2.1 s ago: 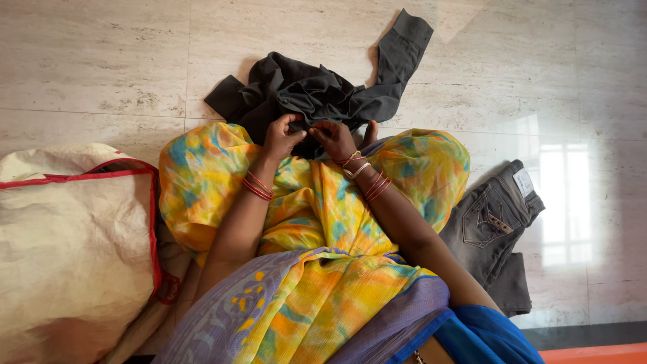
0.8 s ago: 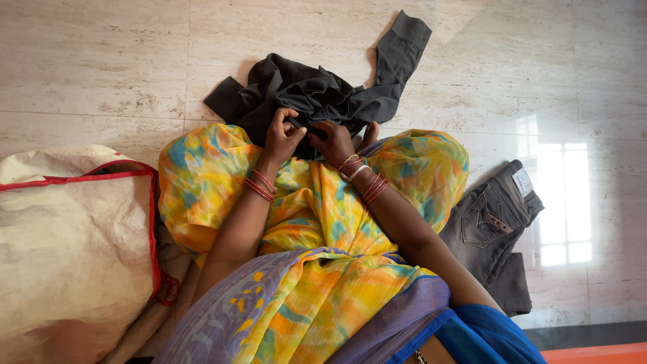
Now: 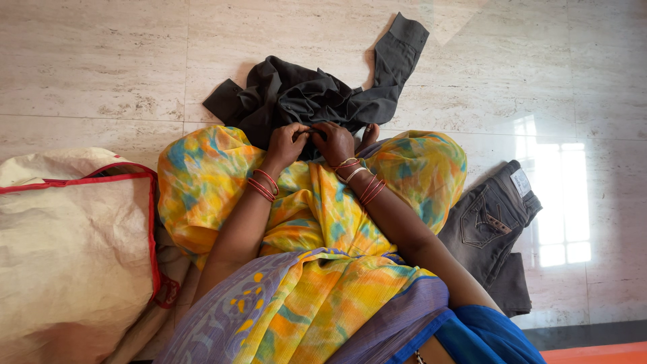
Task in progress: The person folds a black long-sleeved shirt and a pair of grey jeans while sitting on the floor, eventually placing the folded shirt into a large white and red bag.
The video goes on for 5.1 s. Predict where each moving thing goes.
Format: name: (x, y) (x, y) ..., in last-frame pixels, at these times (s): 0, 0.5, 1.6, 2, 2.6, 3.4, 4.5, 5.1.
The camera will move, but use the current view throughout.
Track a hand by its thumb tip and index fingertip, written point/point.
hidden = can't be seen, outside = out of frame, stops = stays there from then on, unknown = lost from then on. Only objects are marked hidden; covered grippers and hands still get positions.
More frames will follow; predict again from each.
left hand: (308, 132)/(309, 129) (307, 135)/(306, 131) (304, 136)/(305, 127) (298, 137)/(299, 134) (262, 96)/(269, 96) (286, 106)/(285, 102) (291, 105)/(286, 102) (279, 92)/(277, 89)
right hand: (313, 136)/(314, 125) (315, 135)/(316, 131) (306, 137)/(308, 133) (305, 136)/(306, 133) (337, 122)/(337, 113) (328, 116)/(339, 106) (343, 103)/(345, 105) (344, 104)/(346, 104)

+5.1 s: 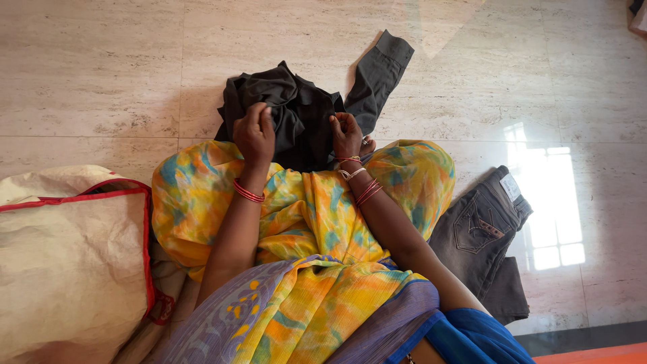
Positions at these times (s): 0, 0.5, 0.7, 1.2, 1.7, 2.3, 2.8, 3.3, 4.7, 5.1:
left hand: (267, 107)/(265, 105) (264, 114)/(267, 127) (279, 127)/(278, 132) (289, 134)/(286, 135) (290, 140)/(290, 136) (301, 141)/(302, 133) stops
right hand: (332, 117)/(334, 117) (334, 112)/(330, 123) (327, 118)/(332, 114) (300, 139)/(303, 133) (297, 140)/(300, 136) (308, 141)/(312, 135) (310, 140)/(312, 133) (305, 144)/(306, 136) (312, 139)/(314, 138) (307, 147)/(310, 137)

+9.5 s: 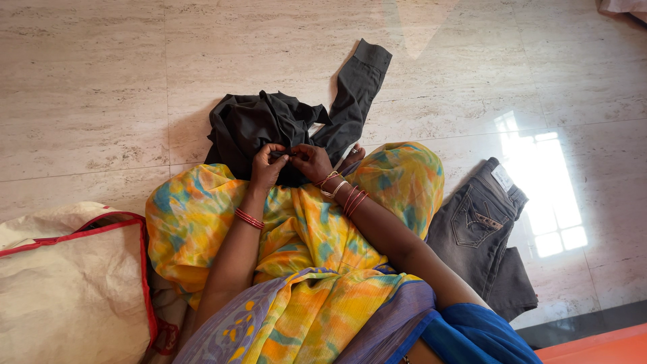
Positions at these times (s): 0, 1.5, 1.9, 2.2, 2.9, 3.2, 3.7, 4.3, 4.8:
black long-sleeved shirt: (270, 130) (269, 130) (268, 130) (268, 131) (269, 131) (269, 131) (270, 131) (321, 117) (324, 117)
left hand: (288, 156)/(285, 150) (285, 157)/(284, 149) (285, 157)/(285, 150) (286, 157)/(286, 151) (288, 158)/(287, 151) (288, 157)/(287, 150) (266, 147)/(267, 145) (269, 145)/(270, 147) (266, 153)/(254, 147)
right hand: (292, 159)/(293, 150) (288, 163)/(291, 154) (288, 162)/(291, 155) (289, 161)/(292, 156) (291, 160)/(294, 154) (292, 158)/(294, 151) (293, 156)/(296, 148) (385, 111)/(395, 108) (344, 128)/(353, 113)

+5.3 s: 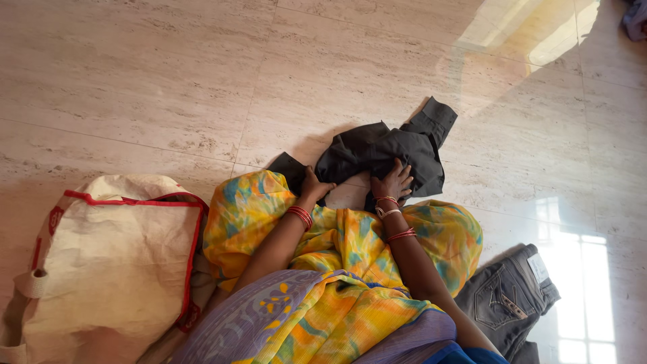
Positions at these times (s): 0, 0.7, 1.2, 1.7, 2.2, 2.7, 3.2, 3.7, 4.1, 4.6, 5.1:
black long-sleeved shirt: (376, 152) (357, 153) (298, 145) (317, 161) (334, 117) (252, 115) (304, 158) (365, 114) (368, 104) stops
left hand: (335, 185)/(308, 164) (290, 154)/(290, 150) (199, 138)/(193, 124) (157, 158)/(170, 138) (182, 114)/(184, 93) (39, 157)/(37, 103) (135, 189)/(125, 119) (291, 110)/(282, 97) (307, 178)/(301, 173) (307, 184)/(302, 177) (306, 184)/(301, 177)
right hand: (372, 179)/(397, 159) (375, 185)/(391, 159) (376, 165)/(375, 162) (485, 169)/(483, 164) (517, 135)/(516, 127) (463, 129)/(456, 123) (553, 179)/(546, 165) (399, 146)/(413, 136) (349, 200)/(349, 199) (339, 207)/(329, 184) (339, 196)/(340, 172)

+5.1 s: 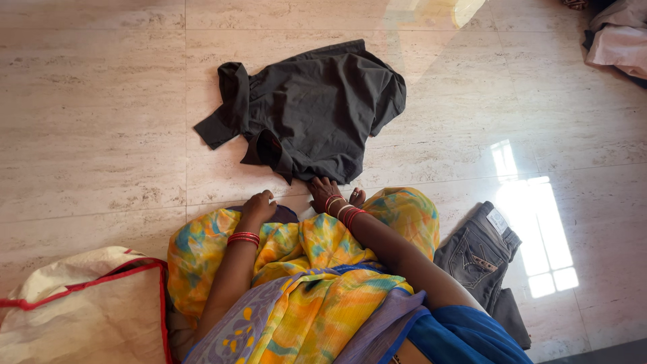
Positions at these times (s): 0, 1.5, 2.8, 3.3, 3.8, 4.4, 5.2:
black long-sleeved shirt: (313, 107) (274, 132) (285, 143) (286, 142) (296, 148) (286, 152) (267, 81)
left hand: (276, 202)/(270, 196) (160, 183)/(166, 175) (161, 184)/(166, 181) (173, 182)/(178, 184) (237, 175)/(195, 171) (250, 204)/(247, 199) (167, 145)/(162, 147)
right hand: (311, 205)/(306, 182) (351, 159)/(349, 156) (359, 165)/(368, 152) (394, 148)/(393, 143) (399, 152)/(398, 149) (310, 195)/(306, 193) (404, 106)/(405, 107)

